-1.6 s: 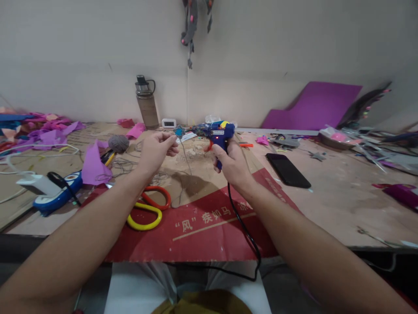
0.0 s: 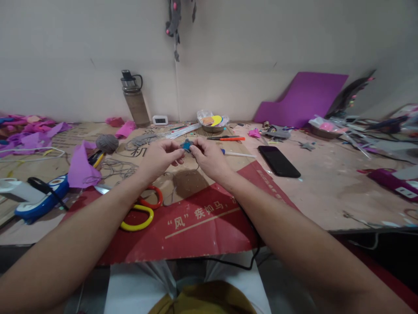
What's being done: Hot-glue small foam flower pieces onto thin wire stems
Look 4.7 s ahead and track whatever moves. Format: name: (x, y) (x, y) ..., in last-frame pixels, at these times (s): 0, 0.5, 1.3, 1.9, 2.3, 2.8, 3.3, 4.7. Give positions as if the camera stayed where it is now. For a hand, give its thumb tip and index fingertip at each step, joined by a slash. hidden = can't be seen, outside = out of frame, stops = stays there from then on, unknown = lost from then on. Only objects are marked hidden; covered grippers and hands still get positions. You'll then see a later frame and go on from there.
blue and gray felt star with string: (187, 146) (184, 144) (183, 144) (188, 144) (188, 150) (186, 154) (176, 141) (162, 137)
blue hot glue gun: (221, 153) (221, 153) (221, 153) (221, 153) (221, 153) (221, 153) (221, 153) (210, 154)
left hand: (186, 151)/(184, 155) (182, 149)/(180, 153) (182, 148)/(180, 152) (186, 149)/(185, 154) (187, 152)/(185, 155) (185, 162)/(183, 164) (178, 146)/(175, 150) (167, 140)/(164, 146)
right hand: (191, 146)/(195, 153) (185, 151)/(194, 146) (185, 147)/(191, 155) (187, 147)/(191, 151) (188, 153)/(193, 157) (187, 159)/(192, 159) (187, 160)/(182, 164) (211, 159)/(213, 161)

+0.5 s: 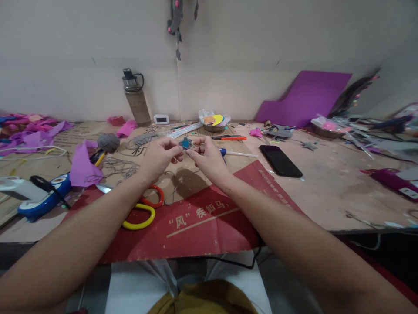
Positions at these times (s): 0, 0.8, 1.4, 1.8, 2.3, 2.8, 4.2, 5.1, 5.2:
blue and gray felt star with string: (185, 143) (185, 143) (189, 144) (189, 149) (187, 153) (177, 140) (164, 136) (166, 139) (167, 139)
blue hot glue gun: (221, 153) (221, 153) (221, 153) (221, 153) (221, 153) (221, 153) (212, 153) (200, 139) (199, 139)
left hand: (183, 148)/(181, 152) (183, 147)/(181, 151) (188, 148)/(187, 154) (188, 151)/(186, 154) (187, 161)/(184, 163) (179, 145)/(177, 149) (168, 139)/(166, 145) (171, 142)/(169, 147) (170, 142)/(169, 147)
right hand: (187, 150)/(195, 145) (186, 146)/(193, 154) (189, 146)/(192, 150) (190, 152)/(195, 156) (189, 158)/(193, 159) (188, 159)/(183, 163) (213, 158)/(214, 161) (198, 153)/(201, 142) (198, 155)/(198, 144)

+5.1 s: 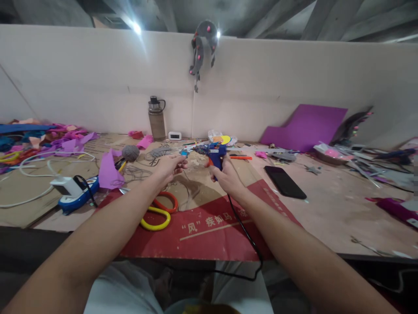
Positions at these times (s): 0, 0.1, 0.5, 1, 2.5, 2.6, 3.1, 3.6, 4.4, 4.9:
blue and gray felt star with string: (184, 153) (184, 153) (184, 153) (184, 153) (183, 151) (183, 151) (193, 153) (190, 150) (193, 151) (199, 158)
blue hot glue gun: (216, 155) (215, 155) (211, 159) (210, 160) (215, 158) (217, 156) (230, 170) stops
left hand: (187, 156)/(185, 160) (186, 156)/(185, 160) (186, 157)/(187, 160) (186, 157)/(186, 159) (185, 155)/(184, 158) (185, 155)/(183, 157) (193, 158)/(191, 161) (191, 155)/(187, 160) (194, 156)/(192, 160) (196, 159)/(196, 161)
right hand: (211, 167)/(214, 158) (211, 168)/(211, 160) (210, 172)/(207, 165) (209, 172)/(207, 165) (212, 170)/(211, 163) (215, 170)/(215, 164) (220, 158)/(224, 157) (194, 158)/(197, 159) (196, 155)/(197, 157) (202, 160)/(204, 162)

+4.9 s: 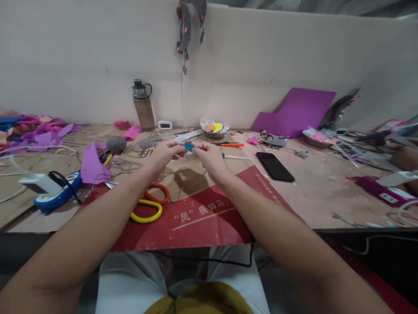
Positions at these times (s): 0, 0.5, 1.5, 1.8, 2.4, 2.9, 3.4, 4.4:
blue and gray felt star with string: (189, 147) (185, 151) (184, 147) (188, 147) (189, 156) (189, 154) (185, 153) (162, 135)
left hand: (186, 147)/(186, 150) (186, 156)/(182, 160) (187, 152)/(186, 152) (190, 151)/(189, 155) (188, 156)/(187, 159) (190, 157)/(189, 157) (184, 152)/(184, 155) (160, 130)/(160, 131)
right hand: (193, 149)/(195, 151) (190, 153)/(191, 154) (190, 149)/(192, 152) (193, 150)/(193, 151) (192, 155)/(193, 158) (193, 154)/(194, 157) (190, 153)/(190, 153) (166, 185)/(167, 192)

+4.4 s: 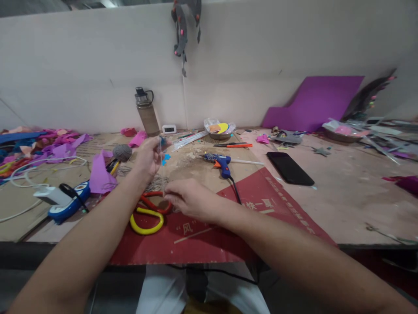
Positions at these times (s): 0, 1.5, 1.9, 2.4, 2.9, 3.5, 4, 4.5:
blue and gray felt star with string: (163, 142) (163, 140) (165, 142) (172, 143) (174, 143) stops
blue hot glue gun: (221, 162) (216, 157) (215, 138) (202, 140) (201, 141) (200, 143) stops
left hand: (160, 138)/(160, 138) (163, 139)/(159, 140) (163, 139)/(161, 141) (172, 141)/(169, 144) (174, 142)/(172, 144) stops
right hand: (166, 196)/(168, 202) (222, 165)/(221, 166) (213, 151)/(214, 142) (201, 153)/(205, 143) (201, 153)/(207, 144) (201, 154)/(205, 144) (202, 154)/(205, 134) (202, 154)/(206, 133)

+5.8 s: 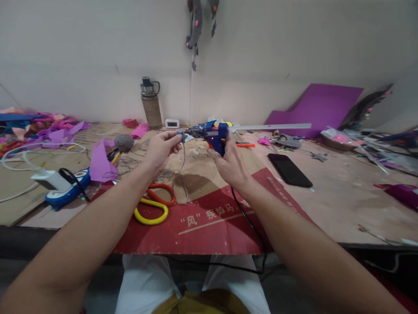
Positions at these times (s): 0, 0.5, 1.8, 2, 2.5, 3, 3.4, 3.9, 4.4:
blue and gray felt star with string: (182, 136) (183, 137) (184, 138) (188, 141) (194, 148) (196, 149) stops
blue hot glue gun: (217, 134) (217, 135) (222, 152) (233, 157) stops
left hand: (184, 136)/(182, 138) (184, 136)/(182, 138) (183, 137)/(181, 139) (188, 141)/(187, 142) (197, 149)/(194, 146) (199, 146)/(197, 146) (197, 145)/(194, 147) stops
right hand: (210, 149)/(213, 130) (210, 149)/(213, 132) (223, 157)/(226, 160) (217, 146)/(220, 147) (199, 151)/(202, 142) (201, 147)/(202, 150) (200, 148)/(201, 153) (199, 149)/(200, 155) (200, 149)/(203, 146)

